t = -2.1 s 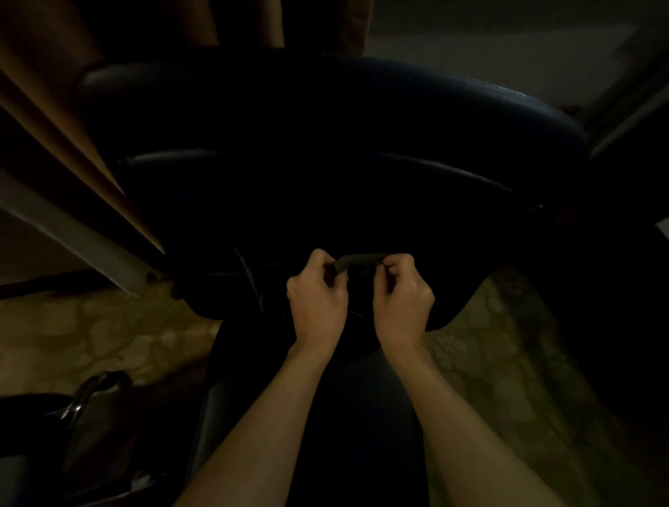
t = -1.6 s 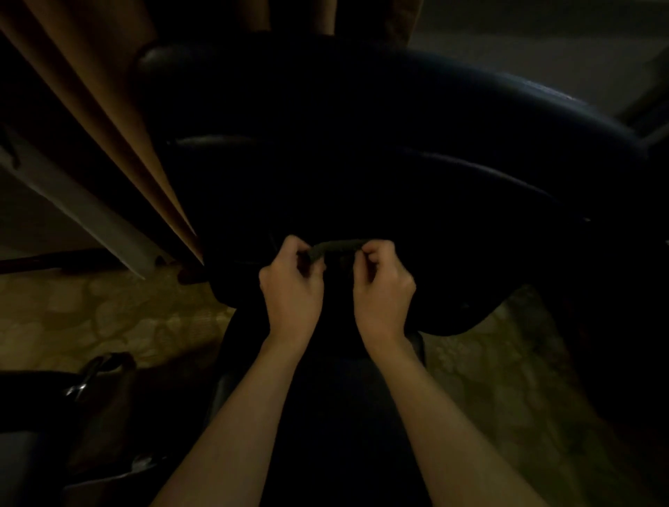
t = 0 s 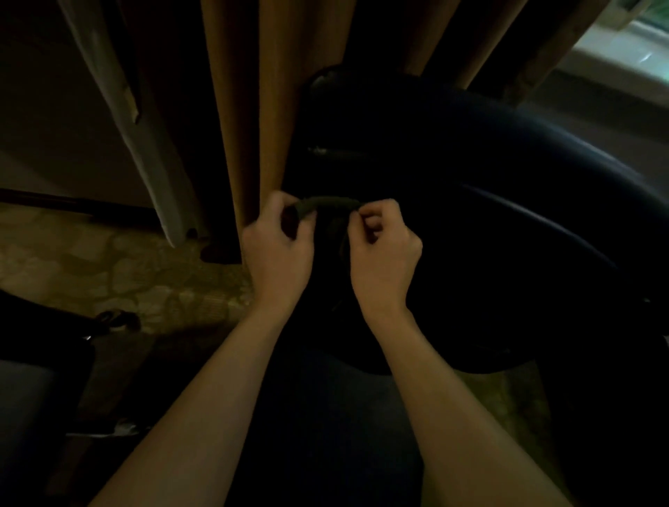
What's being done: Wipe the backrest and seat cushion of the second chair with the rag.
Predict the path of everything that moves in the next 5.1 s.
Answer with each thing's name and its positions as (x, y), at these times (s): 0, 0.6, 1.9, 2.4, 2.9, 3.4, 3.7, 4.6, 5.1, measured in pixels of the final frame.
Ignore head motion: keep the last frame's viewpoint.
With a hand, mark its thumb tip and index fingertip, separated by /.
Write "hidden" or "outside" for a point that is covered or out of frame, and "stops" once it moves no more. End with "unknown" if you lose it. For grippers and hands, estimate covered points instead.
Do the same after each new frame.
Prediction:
dark green rag: (329, 213) (291, 250) (314, 170) (331, 213) (322, 235) (311, 233) (306, 243) (343, 258) (360, 270)
left hand: (310, 208)/(305, 212) (274, 246)/(275, 243) (301, 169)/(304, 169) (312, 209)/(321, 208) (303, 230)/(307, 229) (297, 231)/(301, 221) (290, 242)/(291, 234) (320, 252)/(315, 251) (340, 267)/(330, 266)
right hand: (356, 216)/(362, 215) (316, 247)/(321, 248) (333, 163)/(349, 159) (362, 208)/(368, 201) (343, 243)/(353, 230) (337, 245)/(343, 233) (328, 255)/(334, 247) (364, 272)/(367, 271) (381, 277)/(387, 275)

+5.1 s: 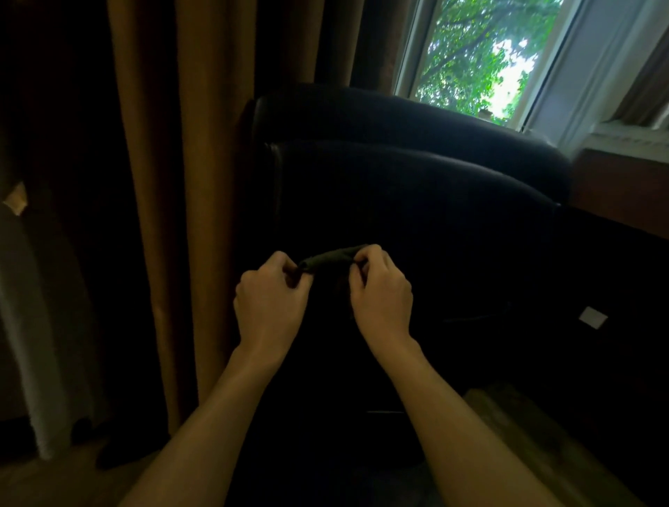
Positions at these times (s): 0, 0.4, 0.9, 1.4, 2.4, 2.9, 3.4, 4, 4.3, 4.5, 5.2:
dark green rag: (330, 263) (311, 349) (305, 294) (337, 250) (371, 272) (424, 245) (408, 348) (444, 328) (501, 271) (515, 261) (539, 249)
left hand: (309, 268)/(299, 273) (285, 361)/(283, 363) (276, 301)/(275, 305) (314, 247)/(305, 244) (349, 273)/(344, 276) (405, 242)/(399, 245) (394, 349)/(391, 351) (429, 327)/(428, 328) (482, 272)/(481, 276) (496, 260)/(494, 263) (529, 243)/(529, 248)
right hand: (354, 261)/(358, 259) (334, 347)/(336, 345) (328, 297)/(330, 295) (361, 254)/(365, 249) (392, 269)/(395, 278) (447, 247)/(448, 249) (425, 354)/(430, 352) (460, 339)/(463, 336) (523, 282)/(521, 277) (537, 267)/(537, 262) (555, 257)/(560, 252)

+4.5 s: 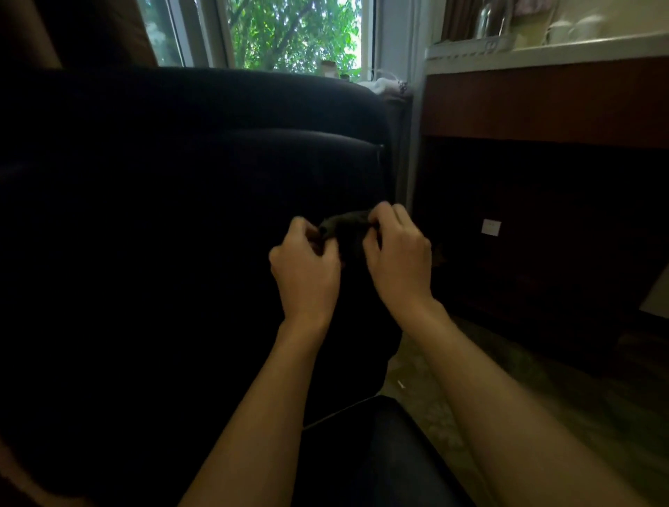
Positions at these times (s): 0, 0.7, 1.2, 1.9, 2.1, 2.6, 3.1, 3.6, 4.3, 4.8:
dark green rag: (348, 227) (368, 203) (378, 281) (359, 357) (318, 368) (290, 376) (141, 458) (200, 430) outside outside
left hand: (329, 233)/(325, 238) (355, 200)/(353, 208) (357, 289)/(353, 295) (339, 367)/(342, 378) (296, 380)/(298, 393) (261, 398)/(263, 409) (115, 484)/(111, 497) (173, 449)/(174, 452) outside outside
right hand: (373, 225)/(371, 219) (389, 206)/(392, 199) (397, 283)/(395, 278) (378, 356)/(382, 348) (339, 364)/(342, 358) (312, 372)/(312, 365) (172, 441)/(173, 436) (231, 416)/(231, 414) outside outside

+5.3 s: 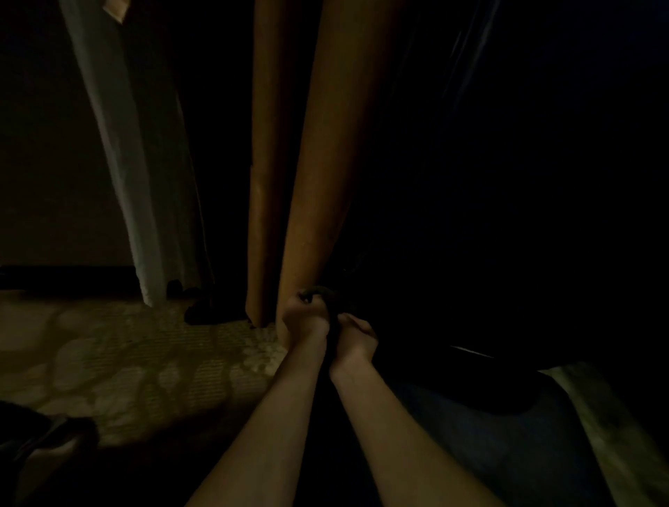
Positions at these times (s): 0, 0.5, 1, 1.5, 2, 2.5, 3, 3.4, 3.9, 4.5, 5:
dark green rag: (328, 301) (346, 318) (340, 300) (357, 303) (434, 329) (384, 313) (415, 316) (386, 307) (462, 332) (389, 312) (438, 328)
left hand: (312, 297)/(317, 296) (321, 310)/(322, 302) (316, 301)/(323, 293) (335, 304)/(344, 297) (414, 329)/(423, 324) (356, 299)/(362, 298) (390, 314)/(398, 302) (365, 297)/(368, 292) (440, 331)/(452, 323) (366, 301)/(374, 295) (412, 325)/(425, 322)
right hand: (334, 326)/(331, 312) (364, 335)/(364, 327) (352, 310)/(358, 304) (367, 309)/(373, 306) (449, 333)/(453, 326) (395, 314)/(397, 309) (428, 310)/(428, 312) (398, 302)/(399, 302) (482, 331)/(480, 328) (406, 310)/(412, 310) (455, 327)/(456, 323)

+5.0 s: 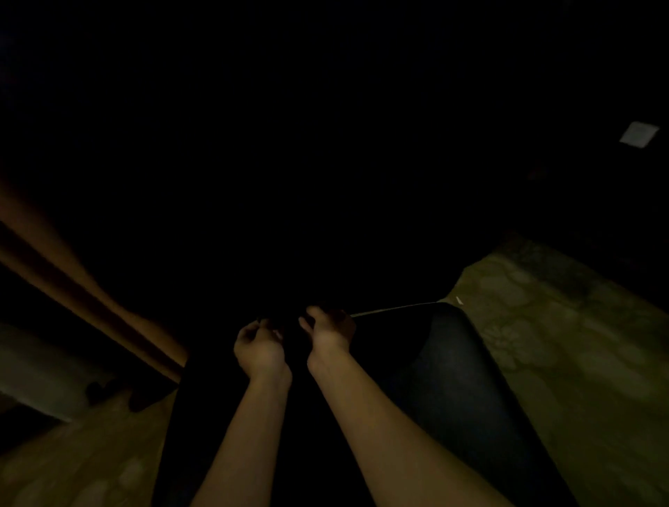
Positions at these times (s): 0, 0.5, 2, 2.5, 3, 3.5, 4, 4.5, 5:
dark green rag: (290, 319) (441, 293) (183, 346) (254, 311) (191, 333) (346, 290) (280, 302) (428, 286) (375, 290)
left hand: (265, 328)/(266, 322) (419, 305)/(421, 294) (160, 350)/(150, 345) (229, 319)/(227, 311) (160, 335)/(149, 331) (318, 294)/(316, 287) (249, 321)/(244, 306) (409, 288)/(406, 280) (356, 296)/(355, 286)
right hand: (304, 310)/(312, 302) (460, 290)/(465, 287) (195, 344)/(207, 334) (268, 310)/(284, 299) (198, 325)/(208, 319) (359, 288)/(364, 282) (296, 295)/(310, 286) (451, 289)/(457, 278) (400, 285)/(408, 277)

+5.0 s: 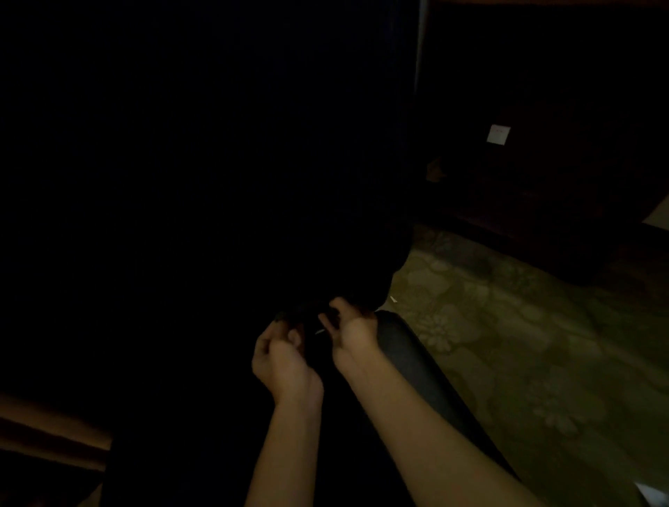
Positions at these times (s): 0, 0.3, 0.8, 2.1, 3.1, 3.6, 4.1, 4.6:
dark green rag: (306, 316) (345, 306) (324, 178) (366, 287) (215, 132) outside outside outside
left hand: (288, 327)/(285, 317) (324, 314)/(326, 305) (278, 189)/(277, 194) (339, 295)/(335, 289) (177, 142)/(170, 160) outside outside outside
right hand: (329, 305)/(336, 294) (361, 299)/(364, 290) (354, 164)/(362, 167) (387, 281)/(389, 276) (235, 131)/(254, 122) outside (3, 338)/(25, 331) outside

